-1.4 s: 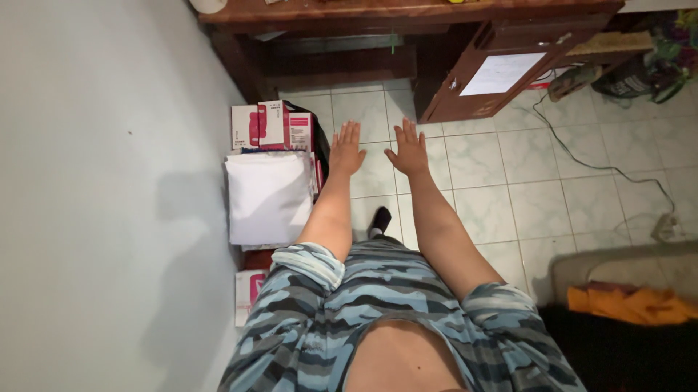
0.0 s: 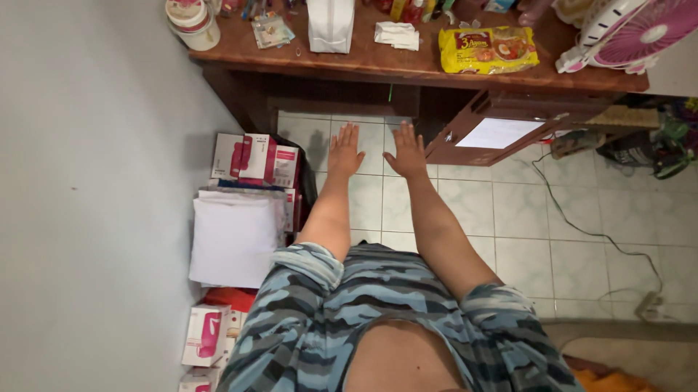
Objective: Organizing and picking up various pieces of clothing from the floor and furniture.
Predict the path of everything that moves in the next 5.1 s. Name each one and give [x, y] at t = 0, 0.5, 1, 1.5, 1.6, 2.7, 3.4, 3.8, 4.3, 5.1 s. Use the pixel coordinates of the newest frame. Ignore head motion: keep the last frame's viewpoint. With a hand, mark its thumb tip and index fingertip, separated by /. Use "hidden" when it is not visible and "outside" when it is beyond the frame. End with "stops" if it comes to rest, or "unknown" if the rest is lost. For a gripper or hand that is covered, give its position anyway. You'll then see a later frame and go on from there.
left hand: [362, 152]/[355, 123] [368, 149]/[361, 119] [377, 147]/[371, 117] [399, 131]/[399, 99] [401, 129]/[402, 96] [453, 106]/[466, 76] [469, 118]/[490, 93] [481, 128]/[503, 105] [491, 142]/[516, 121] [523, 147]/[548, 126]
right hand: [383, 154]/[394, 128] [388, 151]/[400, 124] [396, 149]/[408, 124] [418, 137]/[435, 112] [420, 135]/[438, 110] [467, 118]/[492, 102] [482, 129]/[510, 121] [492, 140]/[521, 135] [502, 155]/[530, 154] [534, 163]/[564, 161]

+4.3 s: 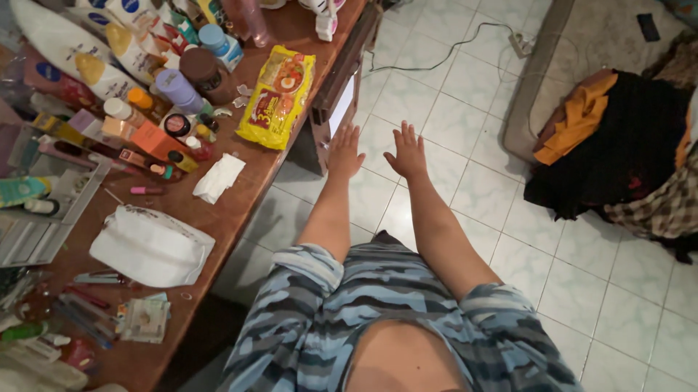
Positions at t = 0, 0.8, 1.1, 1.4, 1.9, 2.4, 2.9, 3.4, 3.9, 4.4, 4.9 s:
left hand: [365, 155]/[357, 124] [383, 128]/[376, 97] [391, 126]/[384, 95] [403, 125]/[397, 94] [419, 122]/[417, 90] [430, 114]/[432, 81] [434, 94]/[438, 61] [429, 82]/[434, 50] [427, 76]/[432, 44] stops
right hand: [384, 154]/[395, 128] [404, 128]/[415, 101] [411, 125]/[422, 99] [425, 125]/[436, 100] [440, 124]/[455, 100] [451, 118]/[468, 94] [454, 100]/[472, 78] [449, 88]/[468, 68] [446, 83]/[465, 62] [446, 81]/[465, 61] [449, 69]/[467, 55]

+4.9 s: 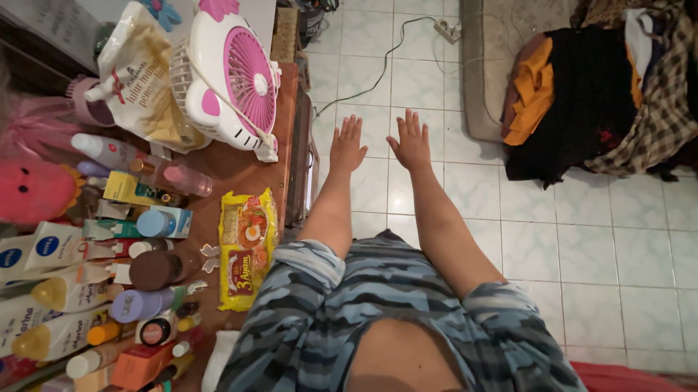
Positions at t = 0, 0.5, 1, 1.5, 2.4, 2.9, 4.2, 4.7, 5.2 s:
left hand: [366, 147]/[359, 116] [366, 144]/[359, 113] [374, 124]/[365, 93] [379, 111]/[369, 81] [384, 101]/[374, 71] [388, 91]/[381, 60] [375, 56]/[369, 24] [372, 54]/[366, 21] [371, 53]/[364, 20]
right hand: [387, 137]/[399, 116] [385, 132]/[398, 109] [393, 108]/[406, 84] [401, 96]/[412, 70] [410, 88]/[418, 61] [412, 77]/[425, 52] [400, 48]/[412, 21] [398, 46]/[408, 19] [397, 45]/[407, 17]

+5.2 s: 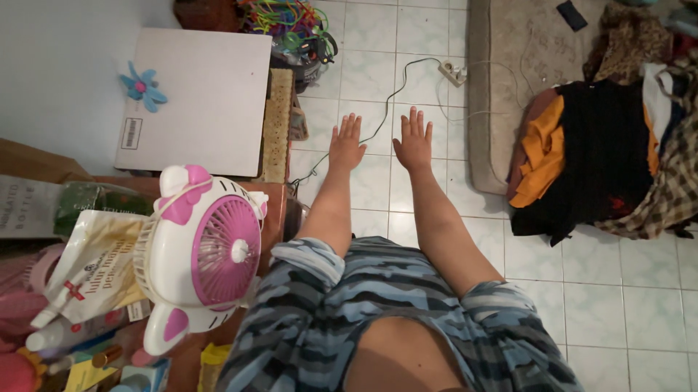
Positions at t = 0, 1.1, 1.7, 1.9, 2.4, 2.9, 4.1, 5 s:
left hand: [365, 146]/[359, 115] [380, 117]/[370, 87] [386, 109]/[375, 80] [387, 109]/[377, 80] [387, 110]/[376, 81] [391, 108]/[381, 79] [393, 96]/[387, 66] [380, 59]/[377, 30]
right hand: [393, 140]/[404, 114] [408, 105]/[415, 77] [414, 98]/[420, 68] [416, 97]/[422, 69] [416, 97]/[421, 69] [420, 96]/[425, 67] [424, 89]/[433, 62] [413, 57]/[422, 34]

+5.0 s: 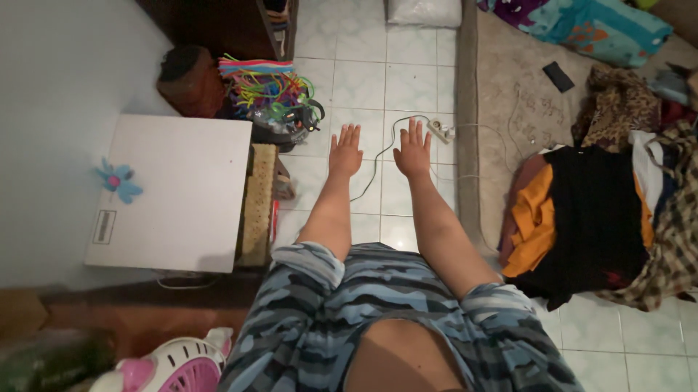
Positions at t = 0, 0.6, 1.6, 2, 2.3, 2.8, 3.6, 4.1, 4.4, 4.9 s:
left hand: [361, 151]/[358, 124] [359, 146]/[354, 117] [355, 142]/[350, 113] [353, 141]/[348, 113] [352, 133]/[345, 105] [361, 110]/[354, 82] [365, 95]/[364, 70] [373, 94]/[366, 66] stops
right hand: [395, 150]/[403, 128] [391, 143]/[399, 121] [387, 138]/[396, 115] [385, 137]/[393, 115] [383, 129]/[391, 104] [393, 103]/[399, 78] [402, 90]/[408, 65] stops

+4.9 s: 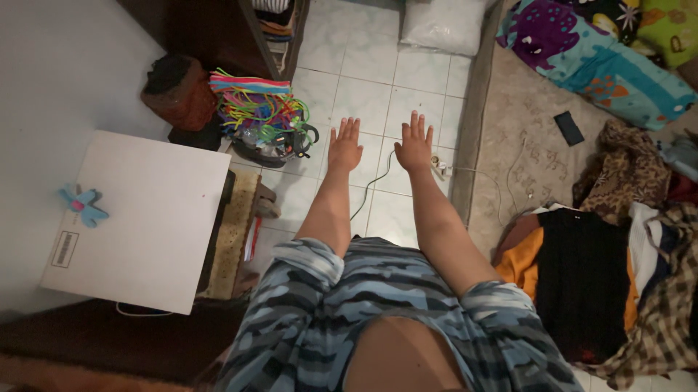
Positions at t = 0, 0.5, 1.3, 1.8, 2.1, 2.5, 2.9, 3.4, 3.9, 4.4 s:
left hand: [361, 146]/[357, 117] [361, 137]/[359, 107] [351, 88]/[351, 58] [347, 78]/[346, 48] [345, 73]/[344, 43] [343, 70]/[343, 40] [343, 68]/[343, 39] [344, 66]/[343, 36] [343, 67]/[342, 37] [354, 52]/[352, 22]
right hand: [395, 144]/[404, 123] [397, 135]/[407, 112] [386, 90]/[396, 69] [381, 80]/[391, 58] [379, 75]/[390, 53] [379, 71]/[389, 50] [378, 70]/[389, 48] [379, 67]/[389, 45] [379, 67]/[389, 44] [388, 52]/[398, 29]

